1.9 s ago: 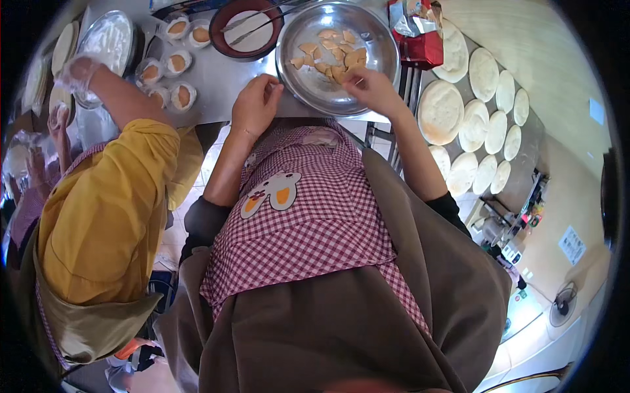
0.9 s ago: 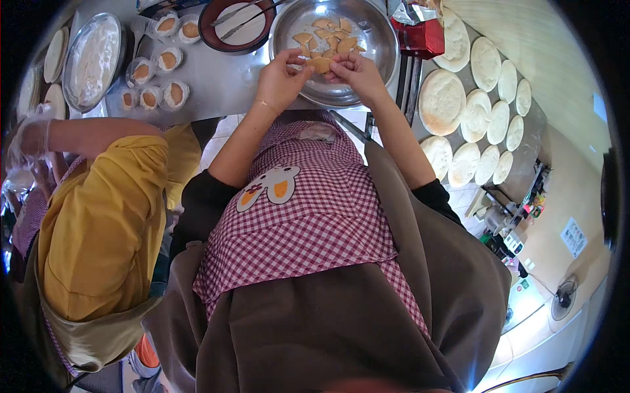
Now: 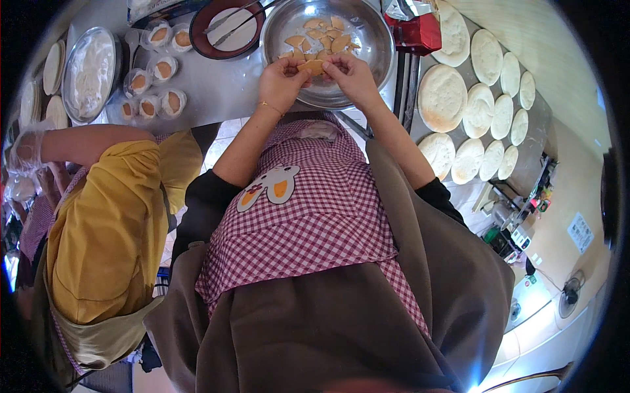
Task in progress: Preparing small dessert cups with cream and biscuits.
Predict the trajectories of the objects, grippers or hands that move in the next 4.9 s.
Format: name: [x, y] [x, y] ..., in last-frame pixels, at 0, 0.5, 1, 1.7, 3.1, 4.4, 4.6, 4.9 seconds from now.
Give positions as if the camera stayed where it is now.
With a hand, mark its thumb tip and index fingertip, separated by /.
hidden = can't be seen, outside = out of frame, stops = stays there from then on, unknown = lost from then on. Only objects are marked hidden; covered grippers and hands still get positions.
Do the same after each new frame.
broken biscuit piece: [311, 67] [311, 67] [298, 59] [293, 58] [288, 55] [308, 59] [310, 63] [304, 70]
broken biscuit piece: [330, 70] [330, 70] [330, 70] [330, 70] [316, 73] [318, 67] [320, 70] [319, 74]
left hand: [310, 70]/[305, 65] [309, 71]/[304, 65] [297, 62]/[290, 57] [287, 64]/[285, 55] [282, 61]/[280, 51] [304, 63]/[298, 62] [308, 72]/[301, 69] [310, 78]/[302, 74]
right hand: [323, 64]/[323, 63] [323, 64]/[324, 64] [340, 55]/[343, 54] [340, 55]/[338, 47] [327, 73]/[324, 60] [323, 70]/[321, 68] [324, 73]/[323, 71] [326, 77]/[326, 73]

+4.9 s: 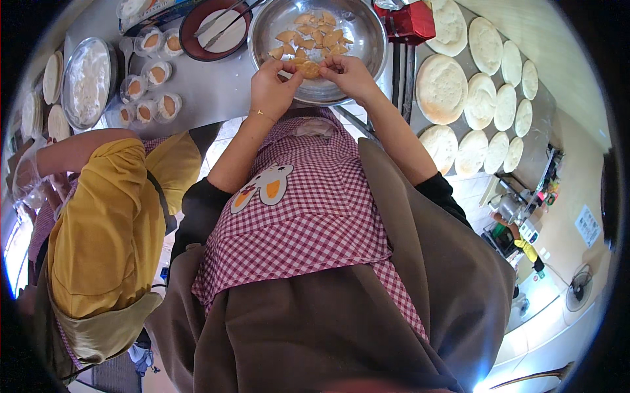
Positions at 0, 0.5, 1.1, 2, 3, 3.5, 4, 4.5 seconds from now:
broken biscuit piece: [293, 66] [293, 68] [287, 62] [290, 54] [295, 48] [293, 50] [290, 51] [299, 51]
broken biscuit piece: [309, 70] [309, 71] [301, 66] [299, 57] [300, 53] [298, 55] [297, 56] [304, 56]
left hand: [302, 74]/[294, 71] [301, 75]/[292, 71] [291, 68]/[284, 65] [284, 58]/[276, 57] [300, 51]/[285, 45] [297, 55]/[283, 49] [295, 58]/[281, 51] [305, 61]/[293, 49]
right hand: [319, 72]/[319, 69] [319, 71]/[319, 69] [330, 64]/[327, 60] [374, 46]/[369, 37] outside outside outside outside

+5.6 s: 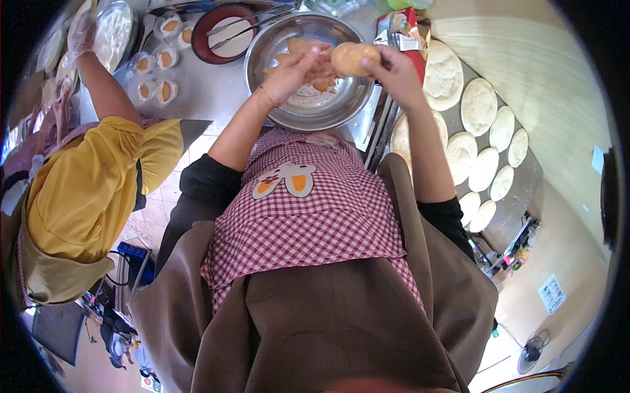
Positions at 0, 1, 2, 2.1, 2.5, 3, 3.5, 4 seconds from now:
round biscuit: [360, 60] [319, 77] [324, 80] [324, 78] [324, 77] [322, 73] [323, 69] [324, 66]
round biscuit: [349, 59] [310, 97] stops
left hand: [315, 49]/[326, 47] [317, 76]/[313, 73] [321, 77]/[318, 73] [322, 74]/[319, 71] [323, 71]/[322, 71] [321, 68]/[319, 66] [325, 70]/[319, 65] [326, 63]/[320, 61]
right hand: [362, 60]/[363, 53] [320, 79]/[322, 72] [325, 78]/[332, 72] [327, 76]/[333, 70] [328, 70]/[332, 66] [326, 73]/[329, 67] [329, 71]/[335, 65] [328, 68]/[334, 64]

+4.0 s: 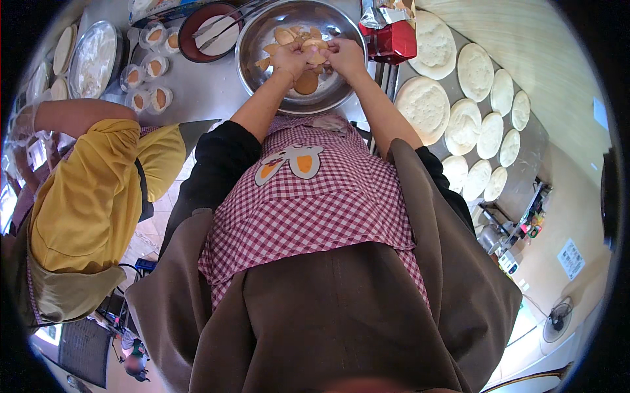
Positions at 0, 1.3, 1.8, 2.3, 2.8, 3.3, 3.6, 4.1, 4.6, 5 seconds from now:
left hand: [316, 47]/[309, 46] [313, 47]/[305, 41] [314, 48]/[305, 44] [313, 44]/[310, 45] [310, 41]/[307, 42] [311, 42]/[308, 43] [312, 41]/[310, 43] [311, 41]/[310, 45] [308, 33]/[309, 33] [290, 62]/[295, 52]
right hand: [319, 52]/[324, 47] [321, 50]/[325, 46] [320, 44]/[323, 39] [319, 42]/[322, 39] [319, 40]/[321, 36] [320, 40]/[320, 36] [319, 39]/[323, 35] [318, 38]/[322, 34] [330, 37]/[330, 32] [313, 76]/[313, 64]

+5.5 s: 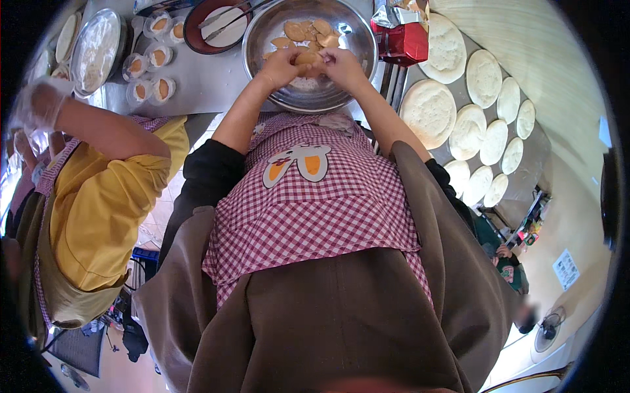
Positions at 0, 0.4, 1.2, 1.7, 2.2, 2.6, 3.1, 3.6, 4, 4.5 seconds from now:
round biscuit: [309, 61] [310, 54] [312, 52] [310, 53] [315, 53] [314, 54] [328, 67] hidden hidden hidden
round biscuit: [308, 73] [308, 73] [308, 73] [308, 73] [308, 73] [308, 73] [308, 73] [309, 65] [306, 60] [304, 59]
left hand: [310, 69]/[305, 57] [311, 53]/[308, 51] [308, 52]/[304, 48] [306, 52]/[304, 49] [309, 49]/[311, 52] [305, 47]/[309, 50] [289, 50]/[287, 35] [300, 66]/[300, 50] [306, 56]/[303, 50] [308, 54]/[305, 49]
right hand: [312, 68]/[319, 60] [311, 54]/[315, 49] [312, 49]/[320, 46] [311, 51]/[318, 49] [320, 50]/[321, 51] [322, 50]/[319, 47] [336, 64]/[333, 60] [319, 67]/[317, 55] [313, 59]/[316, 52] [307, 53]/[311, 55]

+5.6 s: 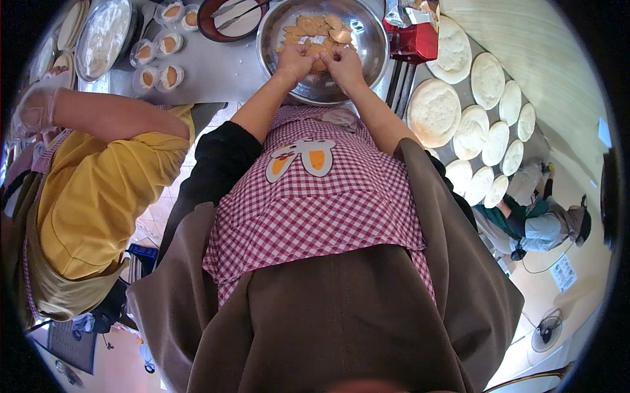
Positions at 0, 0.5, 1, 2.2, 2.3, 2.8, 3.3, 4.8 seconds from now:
left hand: [320, 57]/[310, 52] [316, 55]/[304, 48] [318, 49]/[317, 51] [318, 50]/[315, 46] [316, 50]/[312, 45] stops
right hand: [319, 55]/[326, 54] [318, 55]/[326, 56] [325, 48]/[326, 50] [328, 46]/[326, 47] [327, 48]/[327, 47] [325, 48]/[329, 45] [321, 48]/[327, 45] [340, 42]/[341, 45]

